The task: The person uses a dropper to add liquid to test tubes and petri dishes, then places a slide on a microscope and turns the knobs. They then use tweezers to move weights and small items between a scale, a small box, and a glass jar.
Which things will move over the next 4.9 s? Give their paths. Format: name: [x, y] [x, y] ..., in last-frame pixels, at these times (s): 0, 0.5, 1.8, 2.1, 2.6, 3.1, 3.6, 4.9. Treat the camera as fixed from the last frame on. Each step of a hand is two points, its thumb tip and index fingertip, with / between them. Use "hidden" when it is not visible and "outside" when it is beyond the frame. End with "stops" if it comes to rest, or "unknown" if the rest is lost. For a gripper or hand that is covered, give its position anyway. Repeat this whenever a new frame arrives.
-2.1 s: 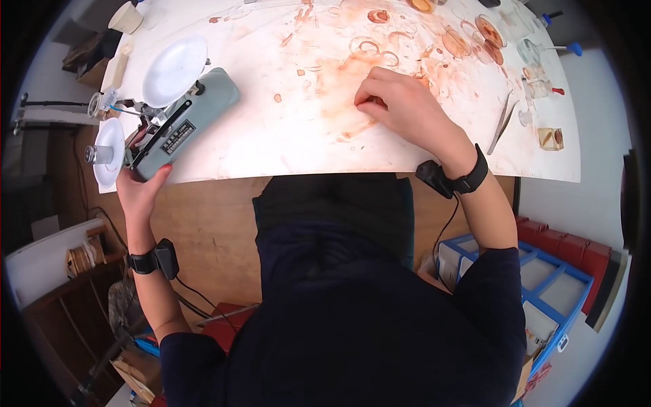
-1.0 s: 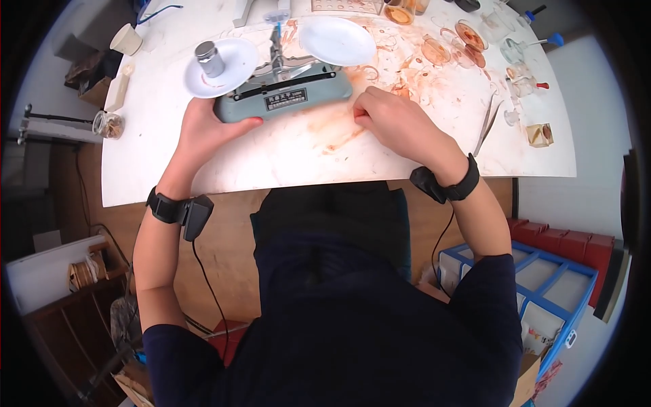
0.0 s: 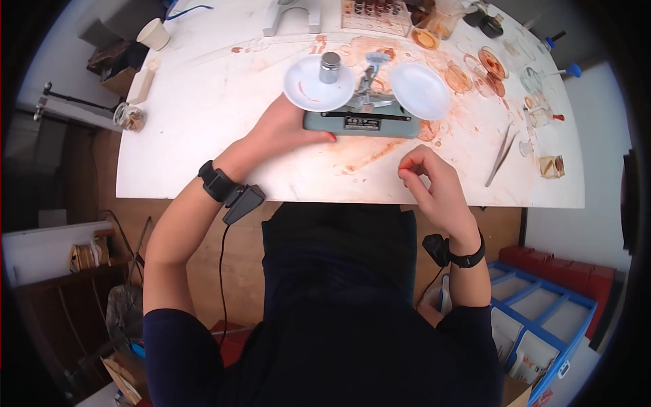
small glass jar of scraps: [129, 117] [122, 122] [258, 200] [207, 164] [133, 135] [127, 127] stops
curved metal tweezers: [500, 155] [500, 155] [500, 155] [500, 155] [500, 155] [500, 155] [497, 153] [513, 128]
left hand: [332, 142]/[328, 92] [133, 110]/[116, 104] [288, 216]/[261, 171] [226, 172]/[204, 142] [130, 129]/[125, 124] [130, 128]/[124, 120] [139, 162]/[121, 152] [285, 155]/[291, 137]
right hand: [402, 173]/[406, 168] [397, 191]/[400, 187] [290, 205]/[272, 201] [356, 189]/[341, 187] [472, 177]/[468, 172] [516, 167]/[511, 147] [507, 159]/[503, 145] [522, 126]/[523, 126]

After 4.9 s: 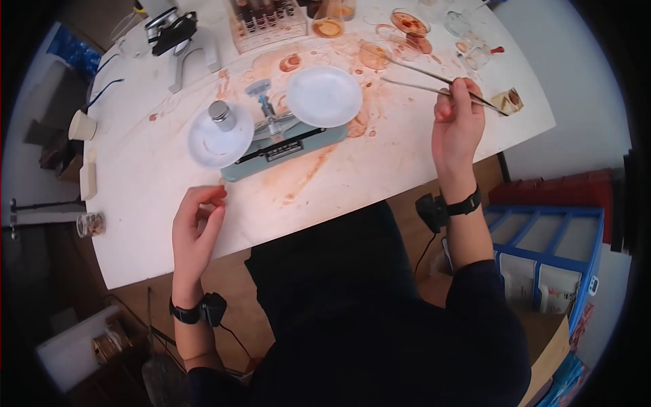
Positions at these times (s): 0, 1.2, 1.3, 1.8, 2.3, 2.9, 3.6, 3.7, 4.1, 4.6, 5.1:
curved metal tweezers: [445, 88] [354, 52] [352, 52] [342, 58] [338, 59] [327, 57] [333, 59] [332, 59] stops
left hand: [223, 210]/[221, 191] [168, 132]/[178, 128] [168, 132]/[177, 128] [175, 134]/[185, 131] [182, 133]/[190, 131] [183, 131]/[190, 127] stops
right hand: [455, 82]/[456, 81] [328, 37]/[331, 47] [333, 36]/[333, 46] [335, 36]/[311, 50] [328, 42]/[307, 53] [314, 52]/[306, 67] [324, 49]/[307, 52] [324, 49]/[308, 54] [322, 53]/[307, 59] stops

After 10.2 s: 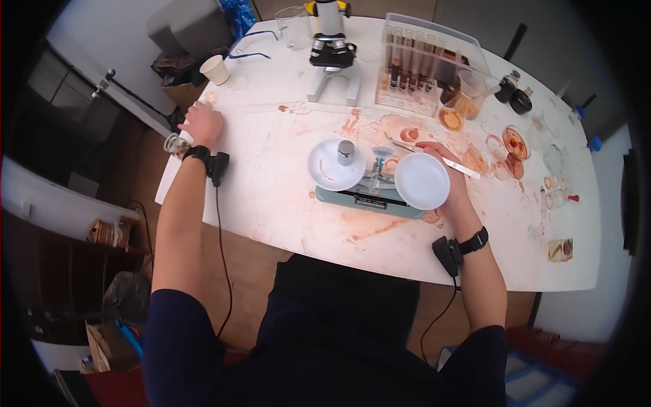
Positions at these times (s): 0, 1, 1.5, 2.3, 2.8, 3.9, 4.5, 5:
curved metal tweezers: [434, 157] [433, 157] [468, 171] [461, 168] [469, 171] [435, 156] [451, 151] [416, 230]
small white hinged plastic box: [192, 120] [302, 105] [455, 177] [464, 185] [470, 185] [313, 112] [238, 188] [273, 225]
left hand: [212, 115]/[198, 107] [267, 96]/[290, 84] [404, 204]/[448, 165] [425, 196]/[467, 163] [425, 193]/[467, 153] [276, 143]/[285, 79] [241, 199]/[226, 150] [301, 242]/[283, 180]
right hand: [425, 147]/[416, 146] [425, 148]/[415, 146] [426, 150]/[416, 149] [423, 153]/[416, 144] [427, 152]/[419, 146] [427, 148]/[417, 146] [447, 140]/[439, 134] [365, 257]/[384, 232]

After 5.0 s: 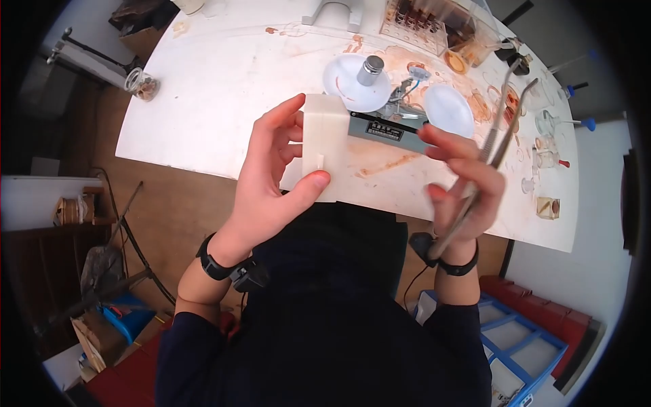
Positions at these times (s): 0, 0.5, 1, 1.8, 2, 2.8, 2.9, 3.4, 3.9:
curved metal tweezers: [488, 163] [431, 173] [421, 197] [402, 202] [394, 199] [397, 202] [397, 202] [394, 201] [373, 193]
small white hinged plastic box: [325, 146] [354, 171] [357, 178] [349, 192] [346, 192] [353, 196] [354, 196] [350, 196] [324, 192]
left hand: [329, 176]/[299, 95] [357, 193]/[351, 135] [352, 184]/[359, 146] [338, 179]/[337, 189] [333, 176]/[337, 187] [339, 206]/[350, 162] [338, 206]/[348, 164] [336, 202]/[346, 161] [323, 201]/[316, 153]
right hand: [426, 192]/[446, 162] [335, 210]/[362, 191] [331, 211]/[366, 202] [320, 226]/[356, 207] [315, 225]/[354, 202] [330, 228]/[351, 208] [328, 228]/[350, 210] [327, 232]/[353, 211] [301, 228]/[332, 203]

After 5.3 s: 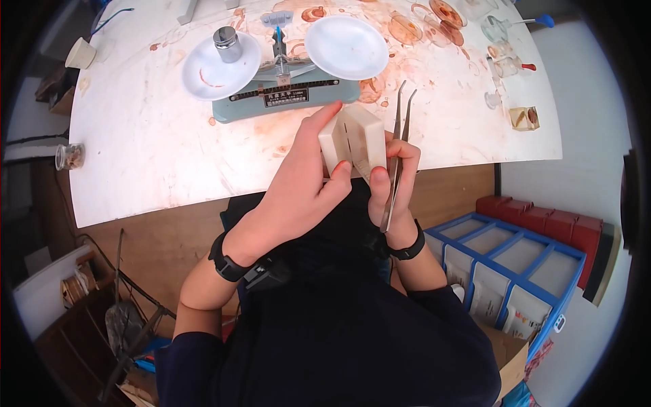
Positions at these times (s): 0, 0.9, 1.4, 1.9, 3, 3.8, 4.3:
steel cylindrical weight: [228, 45] [228, 45] [228, 45] [228, 45] [230, 44] [214, 64] [223, 169]
curved metal tweezers: [399, 153] [398, 159] [443, 155] [319, 125] [300, 72] [283, 96] [275, 157]
small white hinged plastic box: [352, 140] [294, 159] [243, 171] [209, 164] [202, 162] stops
left hand: [347, 169]/[332, 107] [232, 152]/[269, 124] [172, 161]/[218, 143] [151, 165]/[183, 138] [142, 167]/[182, 137] [141, 162]/[176, 134] [143, 161]/[173, 133]
right hand: [374, 172]/[384, 149] [395, 168]/[392, 124] [468, 224]/[471, 123] [325, 154]/[324, 93] [286, 78]/[282, 46] [325, 114]/[307, 64] [284, 142]/[271, 144]

